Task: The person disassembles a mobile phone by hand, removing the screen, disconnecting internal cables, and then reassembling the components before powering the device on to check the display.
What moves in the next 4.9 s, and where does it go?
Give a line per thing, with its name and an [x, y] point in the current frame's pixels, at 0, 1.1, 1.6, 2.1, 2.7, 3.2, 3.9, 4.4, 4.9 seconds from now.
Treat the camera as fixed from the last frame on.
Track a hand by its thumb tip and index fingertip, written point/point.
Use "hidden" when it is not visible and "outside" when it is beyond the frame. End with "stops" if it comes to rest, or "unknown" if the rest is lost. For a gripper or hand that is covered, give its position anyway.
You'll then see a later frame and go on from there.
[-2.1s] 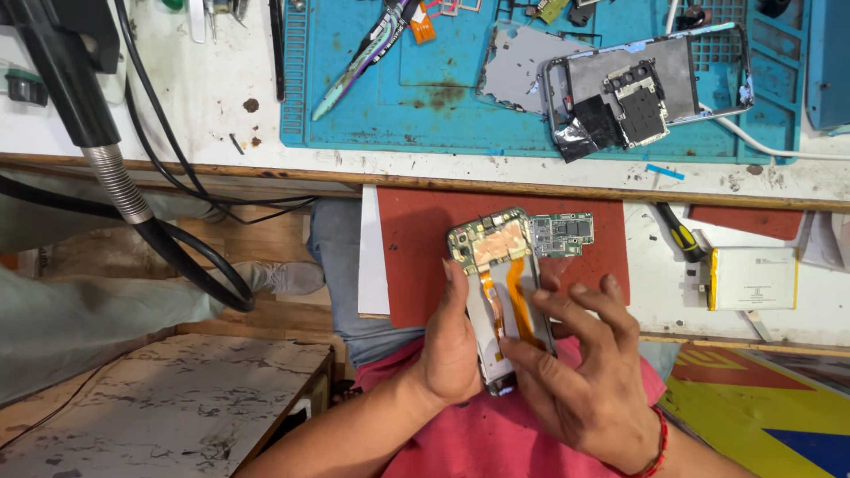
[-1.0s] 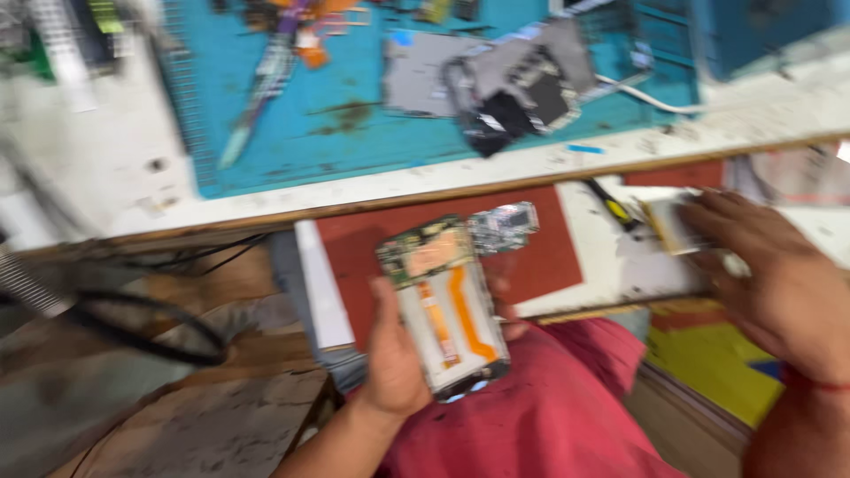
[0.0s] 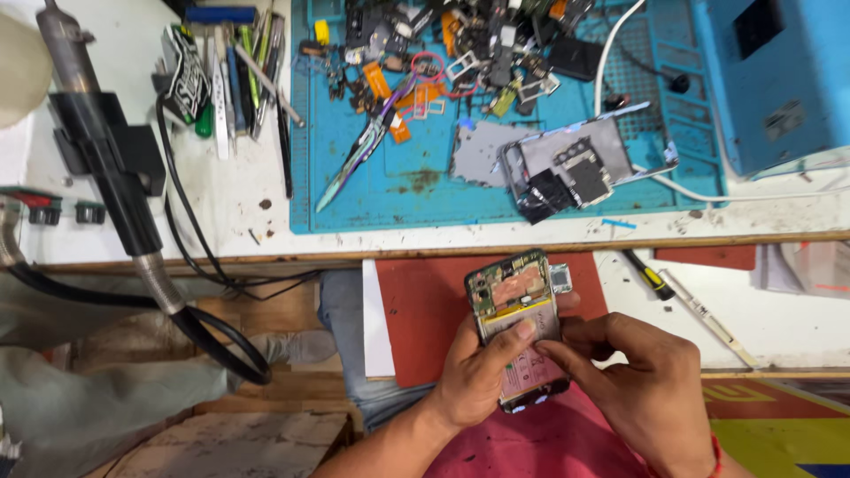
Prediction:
Vivo smartphone with open back: [517, 329] [563, 336] [528, 333] [512, 409] [512, 381] [494, 342] [501, 334] stops
phone battery with yellow edges: [526, 351] [559, 364] [539, 357] [544, 442] hidden hidden hidden hidden hidden
left hand: [525, 323]/[551, 288] [568, 352]/[569, 322] [521, 338]/[527, 292] [492, 386]/[510, 385] [489, 393]/[499, 371] [486, 358]/[482, 319] [489, 340]/[477, 301] [500, 340]/[484, 298] [503, 341]/[486, 299]
right hand: [558, 351]/[575, 337] [585, 338]/[595, 297] [558, 373]/[544, 343] [568, 419]/[541, 396] [539, 382]/[516, 369] [543, 381]/[533, 364] [540, 355]/[529, 347] stops

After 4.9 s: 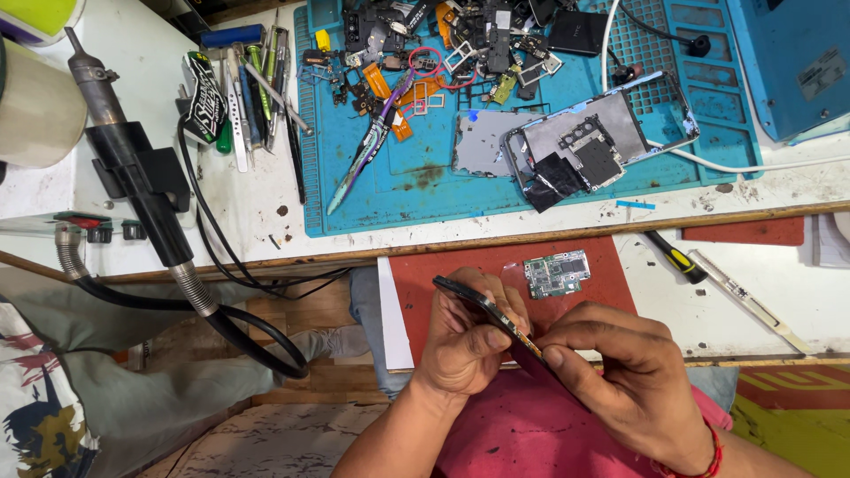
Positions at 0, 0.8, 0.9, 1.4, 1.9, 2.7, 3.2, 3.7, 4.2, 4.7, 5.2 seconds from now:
Vivo smartphone with open back: [507, 335] [516, 334] [518, 311] [492, 254] [417, 308] [512, 311] [526, 288] [510, 309] [507, 312] [506, 325] [503, 332]
left hand: [504, 343]/[487, 301] [511, 314]/[504, 289] [513, 292]/[505, 272] [478, 268]/[459, 248] [431, 332]/[426, 285] [481, 309]/[477, 279] [494, 310]/[504, 302] [492, 317]/[527, 298] [482, 323]/[524, 301] [475, 336]/[491, 307] [445, 295]/[465, 288]
right hand: [551, 353]/[544, 347] [557, 332]/[550, 334] [563, 308]/[556, 311] [561, 218]/[553, 222] unknown

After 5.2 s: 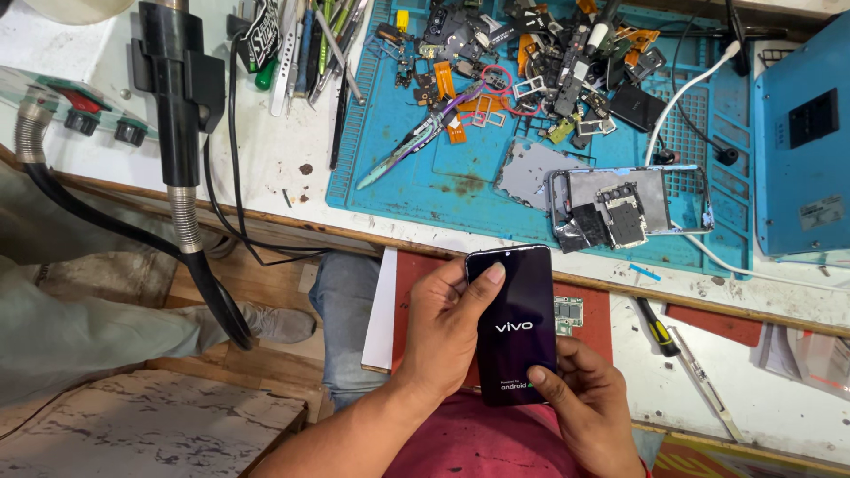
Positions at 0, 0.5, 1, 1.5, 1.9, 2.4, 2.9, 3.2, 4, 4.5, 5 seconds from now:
Vivo smartphone with open back: [513, 325] [516, 331] [496, 310] [505, 303] [510, 296] [511, 292] [503, 282] [502, 290] [496, 274] stops
left hand: [495, 270]/[510, 271] [499, 280]/[525, 280] [444, 262]/[533, 272] [450, 260]/[535, 259] [459, 281]/[543, 277] [459, 281]/[539, 282] [449, 269]/[534, 283] [448, 277]/[533, 282] [447, 264]/[522, 269] [442, 257]/[526, 271] [443, 256]/[524, 266]
right hand: [537, 372]/[534, 341] [545, 380]/[536, 351] [554, 362]/[546, 333] [544, 360]/[531, 336] [549, 358]/[538, 331] [546, 351]/[536, 327] [571, 346]/[571, 335] [562, 347]/[563, 337] [554, 344]/[558, 331] stops

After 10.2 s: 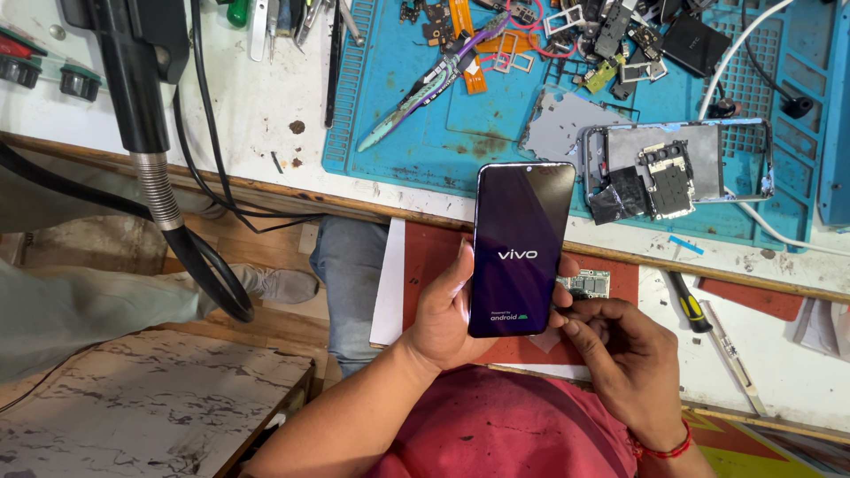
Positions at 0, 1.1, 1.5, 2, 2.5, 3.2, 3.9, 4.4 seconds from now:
Vivo smartphone with open back: [519, 251] [519, 250] [518, 250] [519, 249] [519, 251] [532, 292] [562, 306] [518, 263]
left hand: [458, 239]/[551, 243] [455, 239]/[548, 250] [455, 239]/[548, 250] [457, 238]/[547, 248] [457, 237]/[552, 248] [458, 278]/[572, 294] [512, 351]/[551, 288] [462, 259]/[547, 245]

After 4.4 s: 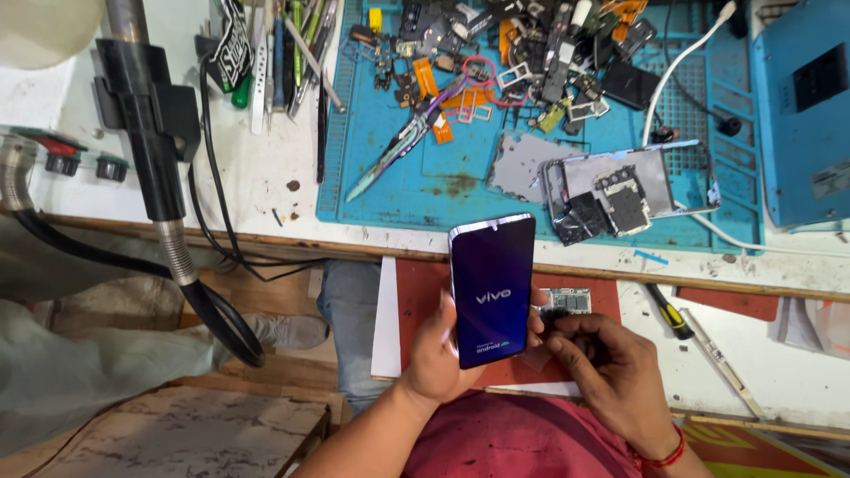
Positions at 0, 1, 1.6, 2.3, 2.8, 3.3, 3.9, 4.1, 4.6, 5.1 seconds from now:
Vivo smartphone with open back: [493, 292] [493, 282] [492, 280] [496, 283] [498, 281] [507, 293] [520, 303] [529, 298] [525, 307] [524, 306]
left hand: [440, 293]/[520, 273] [438, 266]/[527, 273] [438, 264]/[522, 270] [441, 268]/[527, 274] [441, 267]/[527, 278] [449, 282]/[537, 290] [469, 299]/[520, 288] [504, 315]/[521, 302] [510, 320]/[515, 316] [510, 320]/[513, 315]
right hand: [557, 343]/[558, 332] [556, 340]/[558, 331] [556, 341]/[557, 332] [555, 342]/[557, 334] [556, 341]/[558, 333] [567, 344]/[574, 304] [538, 342]/[529, 325] [548, 336]/[537, 321] [545, 339]/[534, 329] [546, 341]/[536, 328]

